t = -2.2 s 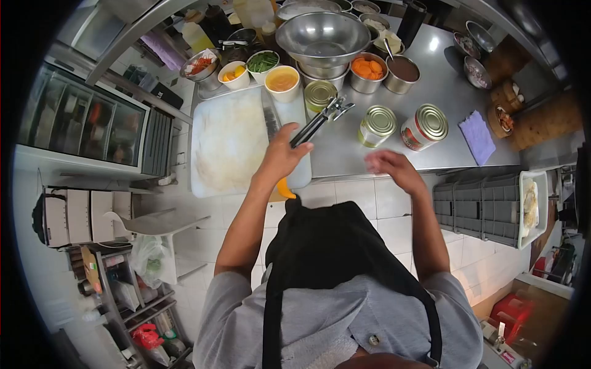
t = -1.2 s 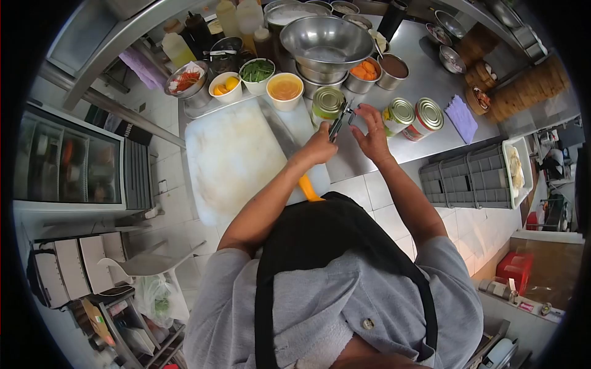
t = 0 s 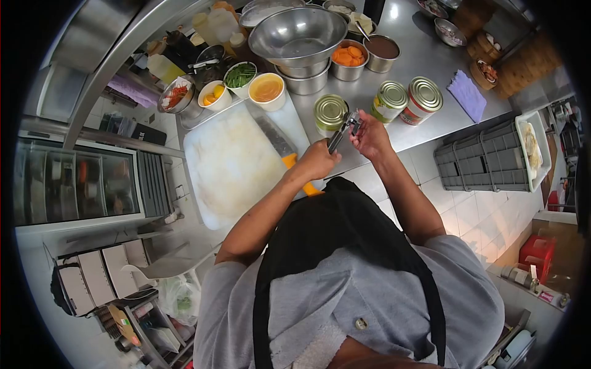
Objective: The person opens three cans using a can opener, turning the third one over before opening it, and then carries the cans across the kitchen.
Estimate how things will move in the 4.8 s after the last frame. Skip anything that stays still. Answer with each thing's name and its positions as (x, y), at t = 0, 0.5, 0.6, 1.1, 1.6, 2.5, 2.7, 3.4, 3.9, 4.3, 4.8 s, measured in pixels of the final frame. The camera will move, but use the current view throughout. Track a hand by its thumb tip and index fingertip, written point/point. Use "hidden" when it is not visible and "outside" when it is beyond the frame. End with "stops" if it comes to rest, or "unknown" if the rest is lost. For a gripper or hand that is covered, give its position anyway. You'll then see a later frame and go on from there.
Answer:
right hand: (361, 107)/(353, 116) (355, 130)/(361, 113) (354, 130)/(360, 113) (363, 119)/(354, 127) (356, 135)/(363, 117) (355, 136)/(360, 119) (357, 133)/(360, 116) (356, 140)/(356, 124) (352, 130)/(357, 117) (364, 122)/(366, 114) (361, 111)/(359, 117)

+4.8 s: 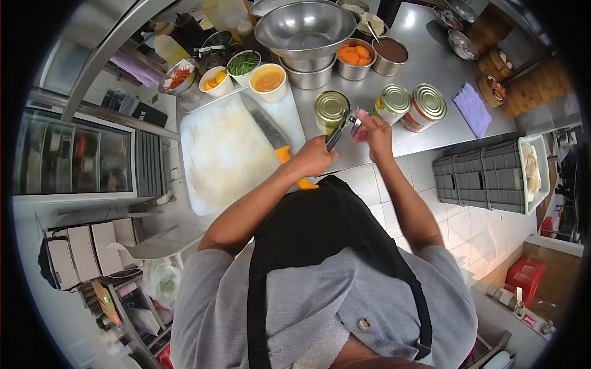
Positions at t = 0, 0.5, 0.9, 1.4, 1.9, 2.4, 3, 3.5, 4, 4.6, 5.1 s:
metal can opener with black handles: (341, 129) (343, 129) (342, 130) (342, 126) (343, 127) (340, 130) (338, 126) (336, 127) (335, 129) (333, 125) (329, 124)
left hand: (337, 151)/(329, 149) (337, 151)/(330, 149) (337, 154)/(329, 151) (338, 151)/(331, 150) (337, 149)/(330, 147) (335, 151)/(328, 148) (332, 147)/(326, 146) (331, 148)/(324, 147) (331, 150)/(325, 147) (331, 146)/(324, 144) (324, 146)/(318, 145)
right hand: (360, 111)/(358, 117) (355, 133)/(361, 113) (366, 108)/(355, 117) (353, 131)/(359, 113) (359, 129)/(373, 112) (356, 108)/(352, 116) (352, 126)/(357, 111) (348, 136)/(352, 114) (354, 110)/(352, 117) (349, 129)/(349, 111) (353, 107)/(347, 112)

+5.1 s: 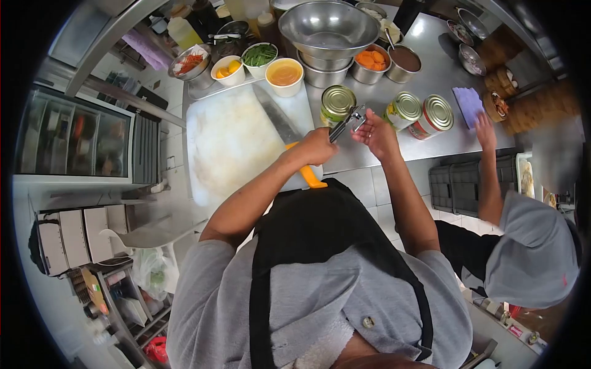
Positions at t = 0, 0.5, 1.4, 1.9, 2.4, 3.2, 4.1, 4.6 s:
metal can opener with black handles: (344, 125) (343, 125) (334, 113) (355, 121) (387, 132) (392, 127) (375, 137) (376, 135)
green-labelled can with gold lid: (337, 105) (337, 105) (329, 96) stops
green, yellow and white labelled can: (403, 111) (403, 111) (403, 111) (400, 110) (389, 111) (389, 110) (374, 116) (374, 115)
left hand: (337, 146)/(331, 144) (337, 144)/(330, 143) (323, 133)/(317, 123) (339, 144)/(350, 132) (372, 155)/(380, 143) (381, 141)/(375, 133) (367, 153)/(355, 149) (368, 151)/(355, 149)
right hand: (367, 110)/(361, 114) (359, 127)/(362, 111) (374, 113)/(362, 119) (416, 107)/(416, 107) (424, 131)/(416, 127) (404, 137)/(417, 126) (400, 123)/(390, 139) (385, 137)/(397, 127)

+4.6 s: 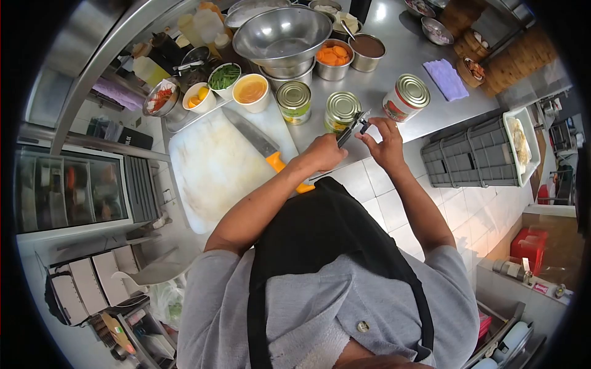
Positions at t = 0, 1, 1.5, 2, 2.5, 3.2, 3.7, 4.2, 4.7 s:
right hand: (360, 130)/(370, 117) (370, 109)/(365, 122) (366, 114)/(358, 119) (356, 131)/(365, 112) (355, 118)/(365, 109) (359, 127)/(367, 111) (371, 119)/(363, 124) (365, 114)/(366, 119) (369, 132)/(377, 114)

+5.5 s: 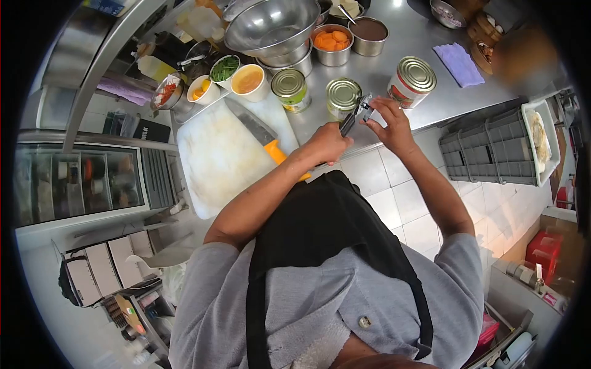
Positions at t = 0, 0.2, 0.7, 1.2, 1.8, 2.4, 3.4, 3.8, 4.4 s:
left hand: (350, 139)/(341, 139) (351, 140)/(341, 141) (353, 138)/(344, 141) (351, 137)/(341, 139) (355, 138)/(346, 140) (351, 136)/(342, 138) (344, 133)/(335, 134) (345, 133)/(336, 135) (341, 131)/(333, 133)
right hand: (368, 120)/(372, 100) (364, 108)/(371, 102) (369, 119)/(374, 100) (380, 105)/(375, 105) (376, 90)/(364, 101) (366, 106)/(373, 101) (374, 98)/(364, 105) (363, 114)/(368, 96) (361, 112)/(368, 94)

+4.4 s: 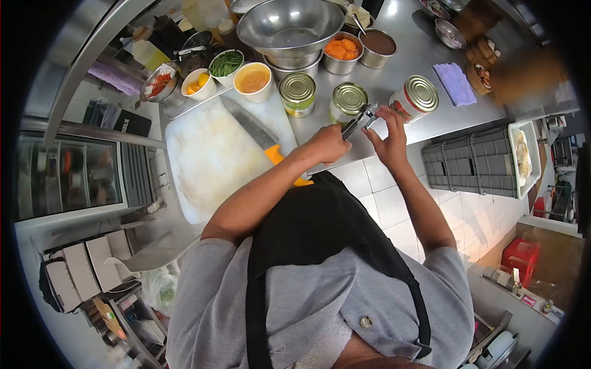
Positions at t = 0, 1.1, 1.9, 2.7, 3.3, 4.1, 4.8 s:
metal can opener with black handles: (356, 121) (352, 119) (341, 120) (402, 150) (384, 154) (378, 157) (428, 115)
large red and white can: (414, 100) (414, 100) (414, 100) (413, 96) (413, 100) (452, 120) (460, 138)
left hand: (348, 142)/(339, 144) (340, 139)/(332, 143) (333, 138)/(333, 132) (397, 169)/(398, 158) (384, 177)/(382, 167) (379, 177)/(376, 169) (436, 127)/(434, 119)
right hand: (369, 126)/(380, 110) (369, 124)/(384, 110) (412, 120)/(401, 122) (435, 83)/(427, 77) (405, 107)/(414, 70) (472, 118)/(459, 113) (486, 160)/(491, 124)

